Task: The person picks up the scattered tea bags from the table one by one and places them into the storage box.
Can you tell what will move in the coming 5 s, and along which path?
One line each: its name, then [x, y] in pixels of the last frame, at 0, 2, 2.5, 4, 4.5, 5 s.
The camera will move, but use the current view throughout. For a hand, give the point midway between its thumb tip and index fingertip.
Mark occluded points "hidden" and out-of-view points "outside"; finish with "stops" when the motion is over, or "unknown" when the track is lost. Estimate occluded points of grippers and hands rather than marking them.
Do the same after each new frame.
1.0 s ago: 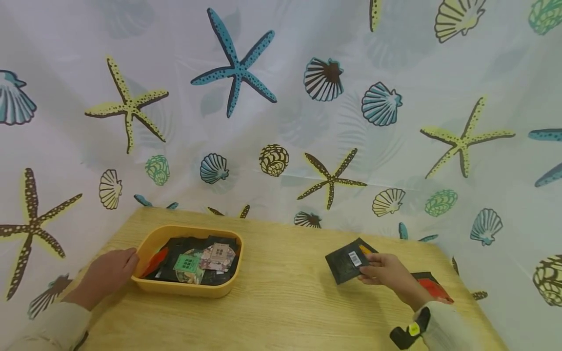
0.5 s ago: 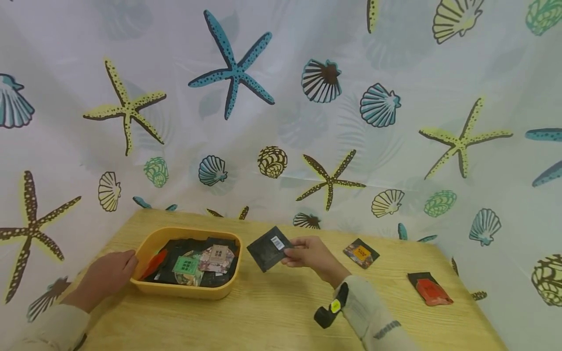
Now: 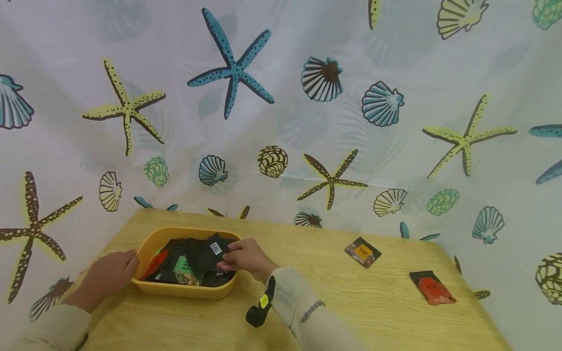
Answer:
black tea bag with white barcode: [212, 252] [199, 252] [199, 252] hidden hidden hidden
red and black tea bag: [433, 288] [390, 271] [248, 249] [191, 246] stops
dark tea bag with yellow-orange label: [363, 253] [363, 253] [363, 253] [361, 253] [348, 254] [274, 243]
right hand: [229, 249] [389, 272] [255, 248] [366, 246] [349, 249] [281, 244]

